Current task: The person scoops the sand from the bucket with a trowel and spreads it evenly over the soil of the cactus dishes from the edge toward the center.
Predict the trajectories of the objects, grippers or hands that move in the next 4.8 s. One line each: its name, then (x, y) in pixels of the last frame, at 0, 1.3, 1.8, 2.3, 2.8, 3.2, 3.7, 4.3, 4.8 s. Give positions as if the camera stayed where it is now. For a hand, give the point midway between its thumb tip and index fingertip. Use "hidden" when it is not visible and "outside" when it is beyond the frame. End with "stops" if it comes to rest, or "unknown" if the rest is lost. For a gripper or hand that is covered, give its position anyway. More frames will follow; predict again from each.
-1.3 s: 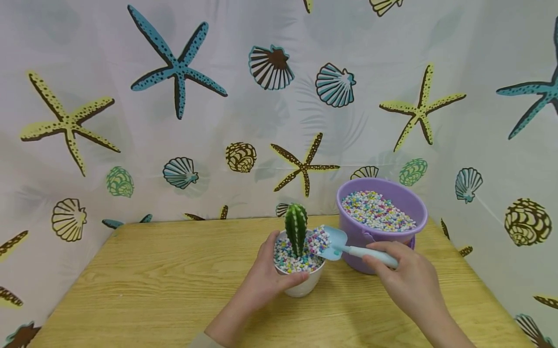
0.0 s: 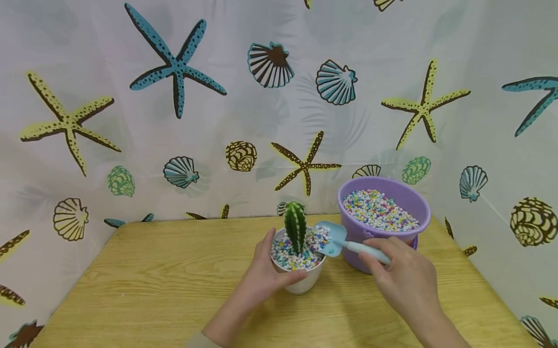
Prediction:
light blue plastic trowel: (344, 244) (345, 240) (344, 240) (342, 239) (340, 237) (340, 237) (341, 236) (342, 233) (349, 228)

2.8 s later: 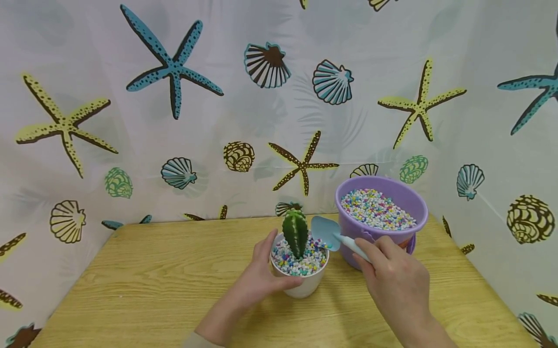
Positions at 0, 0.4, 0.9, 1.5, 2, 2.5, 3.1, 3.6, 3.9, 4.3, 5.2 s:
light blue plastic trowel: (338, 237) (338, 237) (338, 236) (340, 233) (347, 227) (365, 217) (375, 211) (387, 208) (393, 206) (399, 207) (406, 215)
right hand: (334, 241) (332, 242) (332, 242) (334, 239) (341, 235) (358, 225) (367, 217) (379, 212) (384, 207) (385, 207) (392, 209)

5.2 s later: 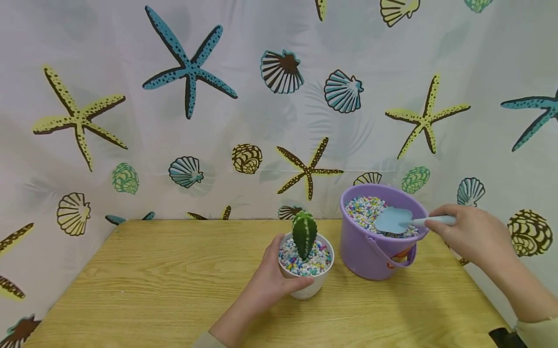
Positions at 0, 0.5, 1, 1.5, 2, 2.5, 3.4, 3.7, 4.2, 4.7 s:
light blue plastic trowel: (410, 222) (413, 222) (423, 220) (421, 225) (413, 227) (403, 227) (394, 225) (393, 225) (392, 225) (389, 222)
right hand: (396, 216) (401, 212) (412, 210) (409, 214) (398, 216) (389, 216) (380, 218) stops

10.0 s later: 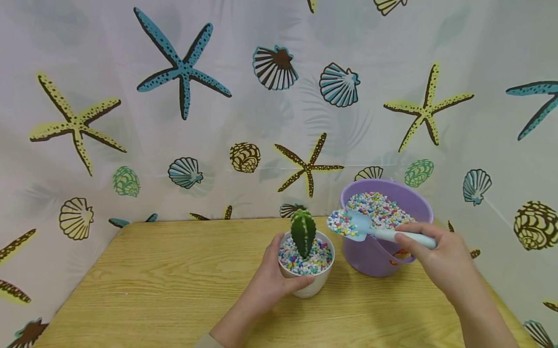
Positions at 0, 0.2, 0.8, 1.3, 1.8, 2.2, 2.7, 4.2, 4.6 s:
light blue plastic trowel: (372, 231) (370, 233) (364, 240) (360, 244) (356, 248) stops
right hand: (368, 227) (366, 229) (361, 233) (356, 237) (352, 240) (350, 241) (349, 242) stops

